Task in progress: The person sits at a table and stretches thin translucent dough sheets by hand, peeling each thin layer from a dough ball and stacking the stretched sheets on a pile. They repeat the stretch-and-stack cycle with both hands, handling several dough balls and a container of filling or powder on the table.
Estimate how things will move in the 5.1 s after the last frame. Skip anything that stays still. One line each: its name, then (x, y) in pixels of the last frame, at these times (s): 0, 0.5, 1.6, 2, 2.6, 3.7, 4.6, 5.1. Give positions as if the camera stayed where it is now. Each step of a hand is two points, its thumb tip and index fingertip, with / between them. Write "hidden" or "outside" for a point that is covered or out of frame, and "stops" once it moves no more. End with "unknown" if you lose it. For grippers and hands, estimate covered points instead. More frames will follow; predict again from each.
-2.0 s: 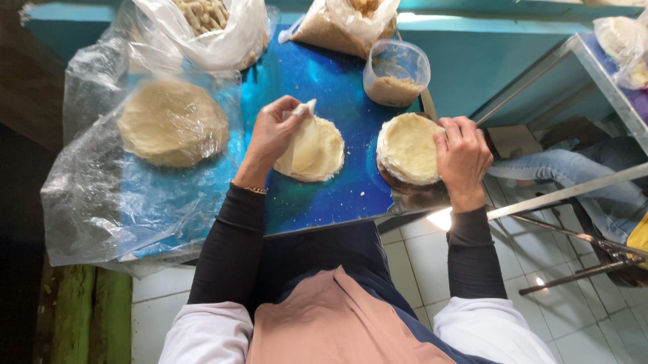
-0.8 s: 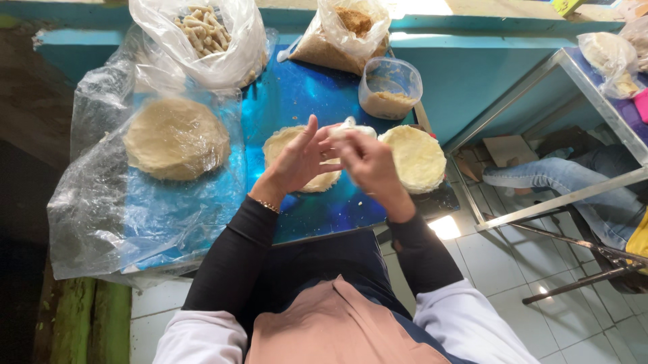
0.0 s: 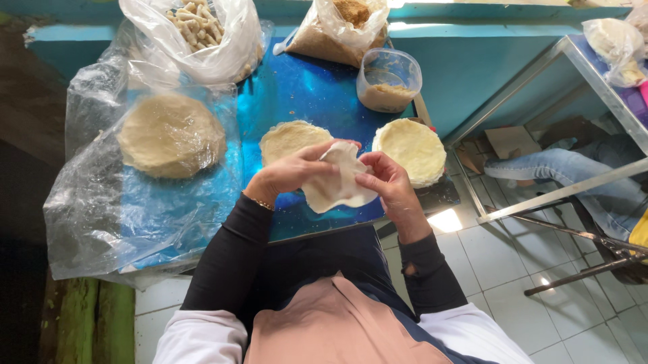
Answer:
thin round dough sheet: (337, 179) (341, 183) (407, 152) stops
left hand: (336, 173)/(355, 149) (339, 153)/(350, 160) (394, 126)/(398, 119) (388, 133)/(392, 121) (392, 156)/(399, 151) (377, 159)/(382, 148) (273, 120)/(274, 118) (296, 151)/(296, 147)
right hand: (360, 177)/(359, 162) (362, 176)/(366, 163) (430, 133)/(433, 131) (435, 136)/(439, 128) (428, 131)/(433, 125) (421, 176)/(428, 171) (299, 173)/(297, 165) (314, 183)/(314, 175)

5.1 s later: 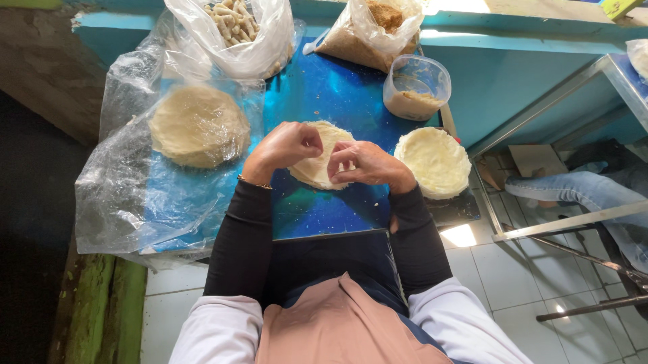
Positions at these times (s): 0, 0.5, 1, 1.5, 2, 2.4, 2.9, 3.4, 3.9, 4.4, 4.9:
thin round dough sheet: (323, 157) (323, 157) (323, 157) (323, 157) (323, 157) (322, 153) (321, 147) (331, 136) (342, 122) (352, 120) (388, 163)
left hand: (316, 152)/(317, 148) (315, 169)/(316, 161) (316, 173)/(316, 167) (314, 153)/(311, 150) (313, 161)/(311, 156) (313, 162)/(313, 159) (302, 157)/(308, 145) (319, 134)/(316, 120) (328, 109)/(325, 104) (330, 109)/(331, 106) (361, 141)/(365, 140)
right hand: (331, 185)/(332, 177) (324, 177)/(325, 175) (325, 169)/(326, 165) (321, 180)/(326, 173) (321, 176)/(323, 172) (321, 169)/(327, 162) (326, 144)/(333, 139) (341, 116)/(349, 117) (362, 106)/(369, 106) (381, 107)/(386, 107) (420, 138)/(419, 141)

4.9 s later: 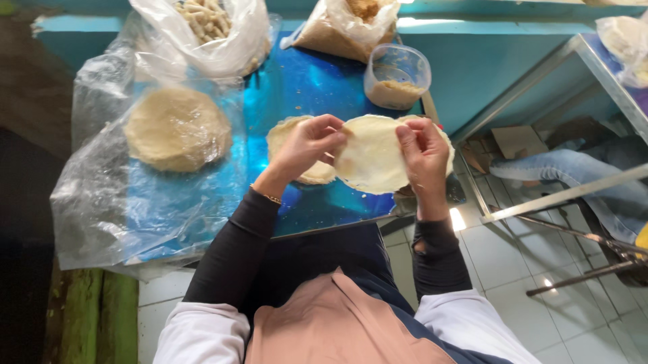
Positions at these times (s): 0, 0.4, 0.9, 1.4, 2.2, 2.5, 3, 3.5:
thin round dough sheet: (372, 154) (434, 150) (415, 148) (413, 148) (419, 146) stops
left hand: (344, 133)/(348, 132) (417, 128)/(417, 126) (394, 130)/(395, 121) (389, 133)/(388, 122) (288, 118)/(287, 111) (321, 176)/(323, 165) (316, 172)/(314, 167) (329, 166)/(319, 159)
right hand: (402, 126)/(402, 130) (465, 122)/(466, 125) (436, 122)/(441, 122) (430, 127)/(437, 125) (331, 173)/(329, 166) (335, 166)/(335, 160) (340, 169)/(340, 164) (335, 156)/(338, 153)

